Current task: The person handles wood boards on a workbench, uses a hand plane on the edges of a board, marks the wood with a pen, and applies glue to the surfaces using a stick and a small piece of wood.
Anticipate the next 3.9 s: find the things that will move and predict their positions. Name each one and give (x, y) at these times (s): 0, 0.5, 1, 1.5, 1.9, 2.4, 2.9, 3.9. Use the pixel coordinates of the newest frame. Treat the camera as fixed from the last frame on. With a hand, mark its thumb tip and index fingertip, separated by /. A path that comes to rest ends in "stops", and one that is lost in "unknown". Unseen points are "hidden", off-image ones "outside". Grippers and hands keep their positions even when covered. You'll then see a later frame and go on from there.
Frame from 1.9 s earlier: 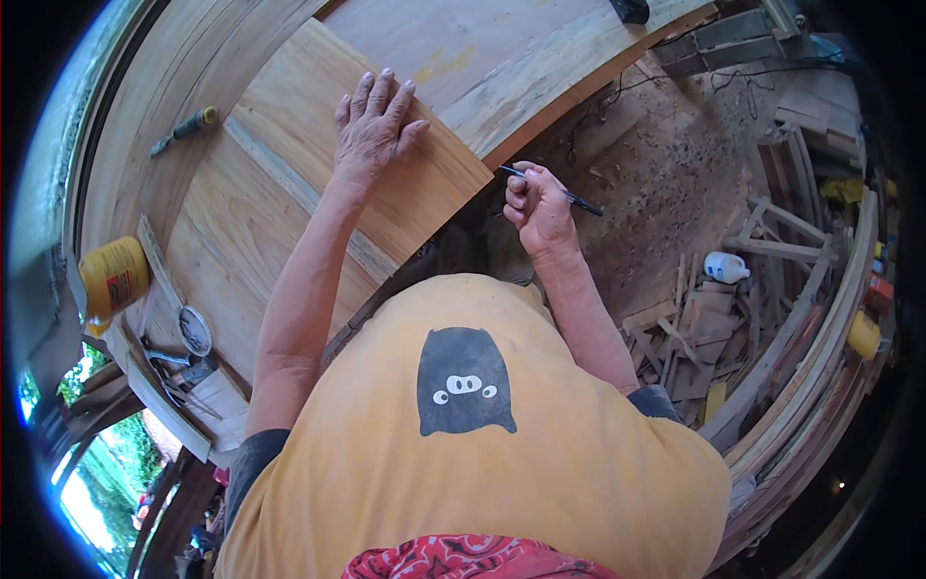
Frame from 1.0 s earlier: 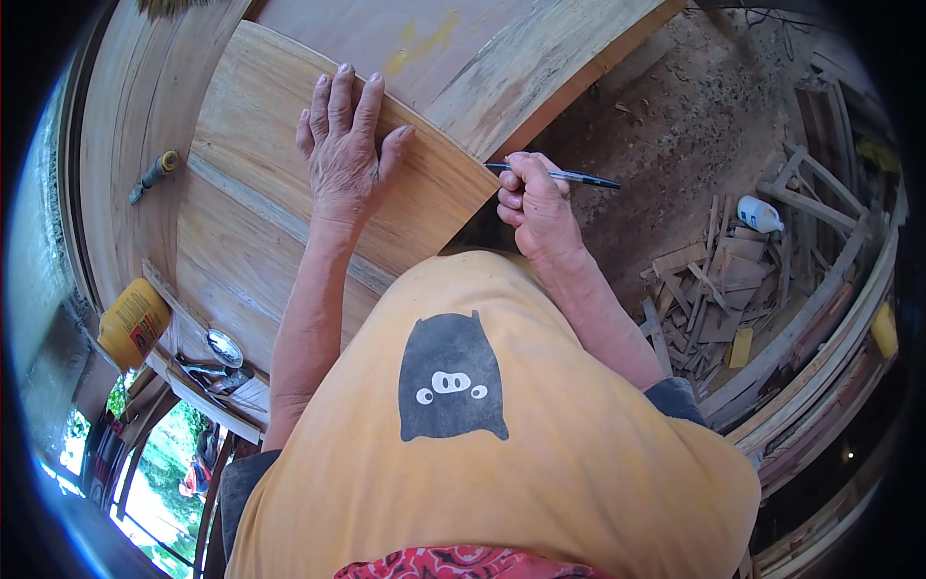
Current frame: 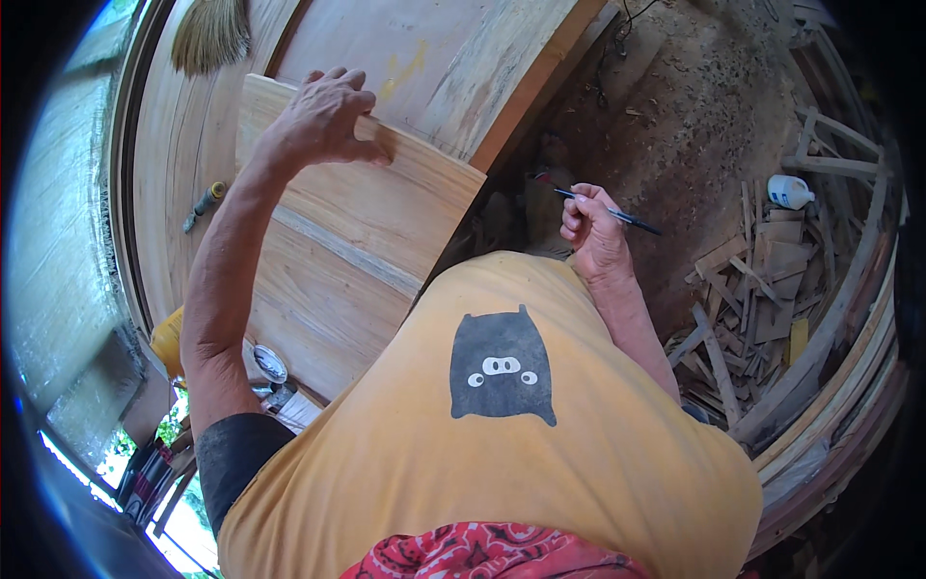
short wooden board: (357, 178) (321, 223) (380, 251) (398, 259) stops
black ballpoint pen: (606, 211) (603, 180) (612, 214) (609, 272) (609, 280) (606, 279) (594, 231) (564, 141)
left hand: (372, 151)/(358, 106) (308, 238)/(281, 225) (380, 285)/(383, 256) (398, 302)/(405, 264) stops
right hand: (578, 193)/(577, 186) (582, 182)/(577, 178) (589, 215)/(583, 218) (585, 277)/(580, 275) (577, 281)/(573, 277) (566, 280)/(566, 280) (556, 233)/(555, 230) (531, 143)/(533, 149)

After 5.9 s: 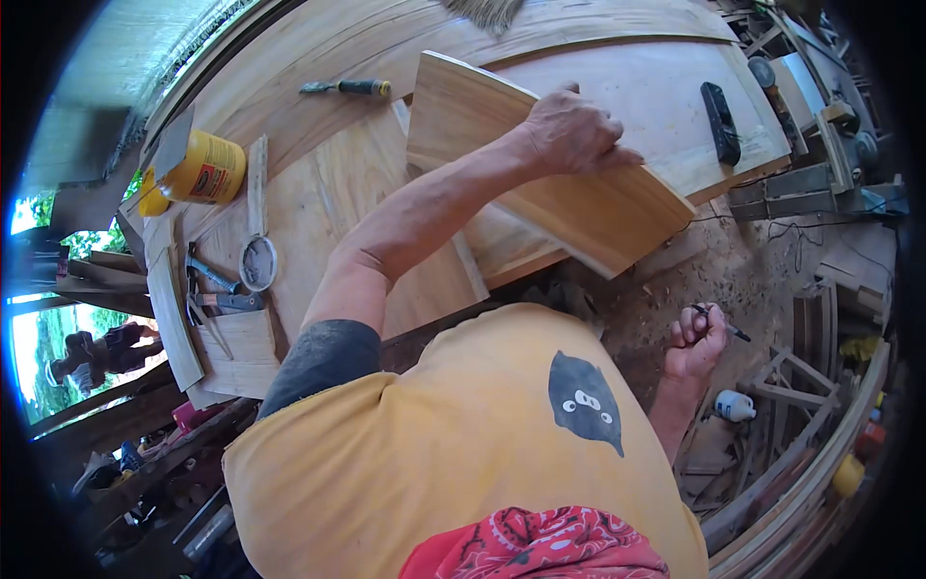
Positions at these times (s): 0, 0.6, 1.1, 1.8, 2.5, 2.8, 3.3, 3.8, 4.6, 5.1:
short wooden board: (543, 166) (527, 156) (518, 166) (525, 173) (523, 178) (498, 175) (520, 176) (532, 178) (543, 175) (664, 186)
black ballpoint pen: (722, 321) (697, 133) (484, 143) (287, 124) (265, 142) stops
chisel with black and yellow handle: (347, 88) (347, 88) (347, 88) (347, 88) (339, 84) (270, 108) (300, 101) stops
left hand: (629, 158)/(591, 136) (608, 176)/(598, 154) (487, 144)/(487, 148) (320, 126)/(302, 122) (386, 97)/(385, 80) (314, 118)/(312, 114) (517, 178)/(486, 149) (454, 103)/(450, 93) (547, 178)/(524, 152) (495, 103)/(445, 90)
right hand: (716, 302)/(710, 307) (666, 137)/(661, 140) (492, 176)/(500, 172) (577, 165)/(593, 151) (575, 188)/(597, 166) (569, 205)/(592, 179) (582, 208)/(607, 188) (609, 244)/(626, 235) (626, 233)/(630, 244) (723, 257)/(725, 272)

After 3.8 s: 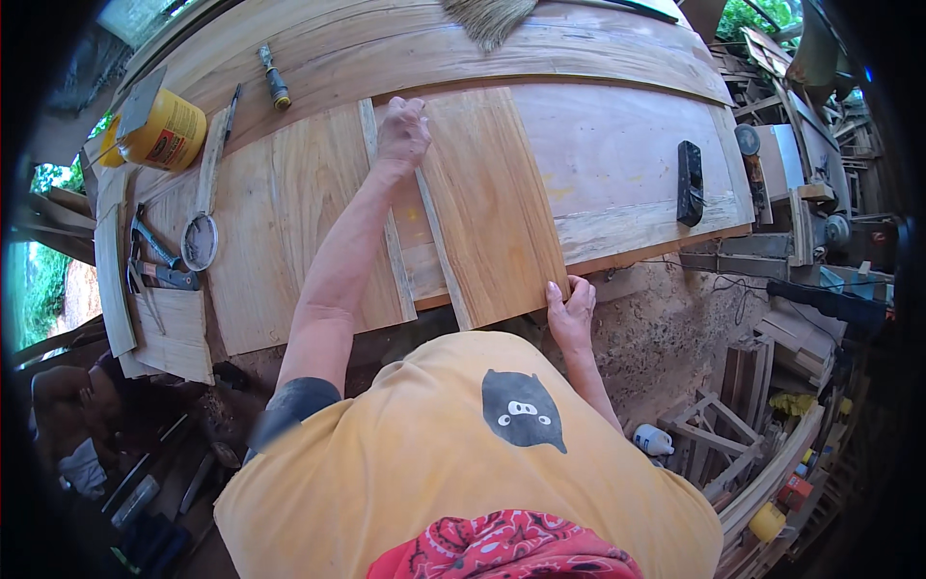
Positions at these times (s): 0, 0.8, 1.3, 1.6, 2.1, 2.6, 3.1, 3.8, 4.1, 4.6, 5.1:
short wooden board: (486, 203) (498, 201) (618, 231) (610, 240) (612, 221) (586, 205) (386, 209) (321, 238) (319, 237) stops
yellow glue jar: (162, 130) (162, 130) (162, 130) (162, 130) (162, 130) (162, 130) (162, 130) (162, 130) (162, 130) (182, 131) (231, 54)
small square plywood spreader: (140, 101) (140, 101) (140, 101) (140, 101) (140, 101) (140, 101) (140, 101) (140, 101) (140, 101) (161, 90) (220, 17)
wooden glue stick: (100, 154) (100, 154) (100, 154) (100, 154) (100, 154) (100, 154) (100, 154) (100, 154) (100, 154) (117, 144) (160, 51)
left hand: (426, 111)/(425, 100) (501, 207)/(484, 177) (468, 118)/(421, 94) (502, 106)/(458, 80) (533, 193)/(521, 153) (550, 216)/(538, 215) (410, 244)/(380, 223) (244, 234)/(239, 232) (151, 149)/(158, 149) (128, 143)/(148, 127) (178, 53)/(206, 36)
right hand: (550, 281)/(569, 275) (569, 273)/(571, 283) (663, 312)/(661, 325) (650, 314)/(648, 337) (660, 287)/(651, 303) (634, 296)/(627, 287) (454, 319)/(451, 297) (398, 264)/(410, 246) (391, 244)/(399, 224) (366, 213)/(366, 178) (366, 225)/(365, 188)

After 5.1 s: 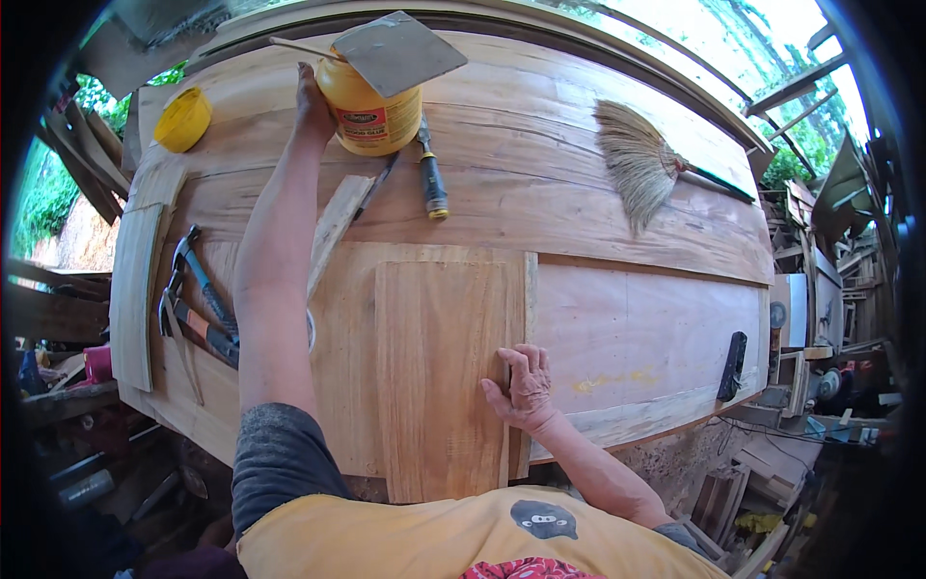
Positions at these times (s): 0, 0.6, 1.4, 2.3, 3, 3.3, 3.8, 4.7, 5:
short wooden board: (443, 376) (446, 361) (455, 381) (472, 402) stops
chisel with black and yellow handle: (431, 171) (441, 175) (407, 154) stops
yellow glue jar: (372, 101) (496, 123) (483, 121) (561, 168) stops
small square plywood spreader: (399, 54) (580, 100) (580, 100) (726, 134) (521, 344) (433, 354) (365, 394) (369, 335) (402, 326)
wooden glue stick: (307, 49) (519, 59) (519, 59) (519, 59) (519, 59) (562, 84) (600, 110) (631, 130) (654, 134)
left hand: (307, 59)/(344, 55) (428, 163)/(436, 151) (438, 55)/(454, 58) (481, 359)/(462, 348) (523, 346)/(524, 326) (457, 382)/(456, 370) (396, 412)/(403, 403) (393, 361)/(399, 362) (422, 350)/(418, 347)
right hand: (491, 379)/(506, 348) (485, 379)/(498, 348) (475, 380)/(485, 351) (722, 119)/(718, 131) (568, 365)/(561, 366) (636, 176)/(628, 151) (611, 92)/(623, 86) (673, 112)/(699, 115) (710, 142)/(715, 154)

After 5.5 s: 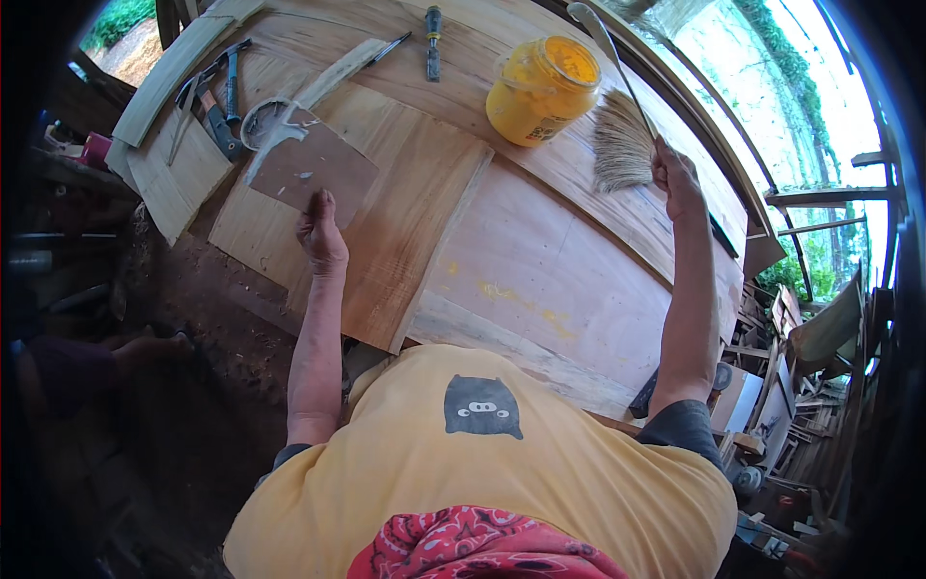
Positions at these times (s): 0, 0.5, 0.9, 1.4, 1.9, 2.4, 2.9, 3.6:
small square plywood spreader: (311, 164) (311, 236) (315, 231) (245, 254) (242, 295) (248, 297) (248, 301) (246, 315)
wooden glue stick: (619, 75) (463, 180) (474, 165) (427, 239) (422, 296) (400, 286) (382, 287) (373, 266)
left hand: (321, 184)/(332, 186) (324, 264)/(332, 267) (325, 257)/(332, 259) (262, 272)/(272, 277) (260, 314)/(262, 308) (258, 306)/(259, 293) (254, 313)/(250, 297) (255, 331)/(249, 314)
right hand: (659, 132)/(655, 159) (512, 209)/(521, 210) (513, 205)/(518, 198) (488, 287)/(487, 274) (466, 328)/(474, 319) (458, 321)/(466, 314) (436, 317)/(447, 320) (421, 297)/(434, 301)

